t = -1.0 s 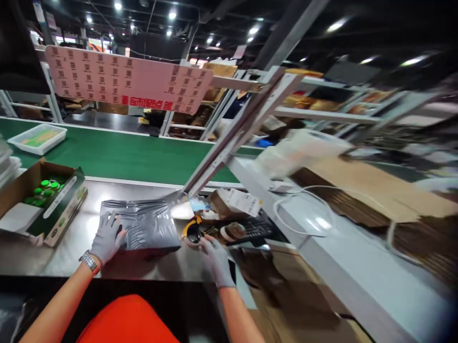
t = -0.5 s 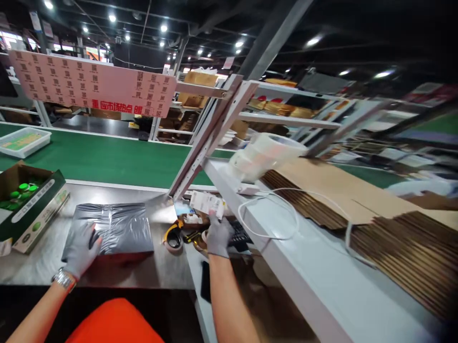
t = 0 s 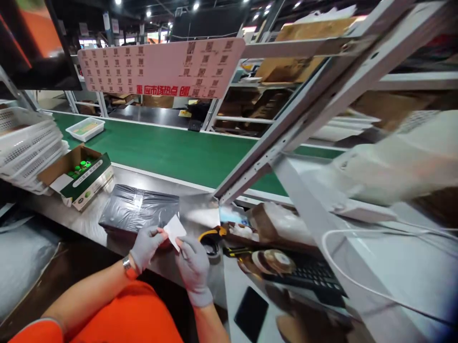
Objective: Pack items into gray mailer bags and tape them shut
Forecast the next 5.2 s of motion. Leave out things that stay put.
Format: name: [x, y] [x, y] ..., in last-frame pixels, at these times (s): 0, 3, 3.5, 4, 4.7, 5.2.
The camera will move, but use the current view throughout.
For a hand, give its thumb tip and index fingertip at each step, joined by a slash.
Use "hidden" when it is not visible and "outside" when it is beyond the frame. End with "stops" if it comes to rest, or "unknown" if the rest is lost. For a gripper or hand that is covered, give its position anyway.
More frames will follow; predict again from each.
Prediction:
white shipping label: [175, 231] [123, 203] stops
sheet of yellow and red fragile stickers: hidden outside outside [185, 311] [156, 302] [140, 301]
left hand: [171, 234]/[166, 240] [127, 228]/[130, 208] [146, 257]/[150, 239] [176, 303]/[176, 293] [150, 297]/[148, 302] [139, 281]/[138, 287]
right hand: [178, 245]/[171, 242] outside unknown

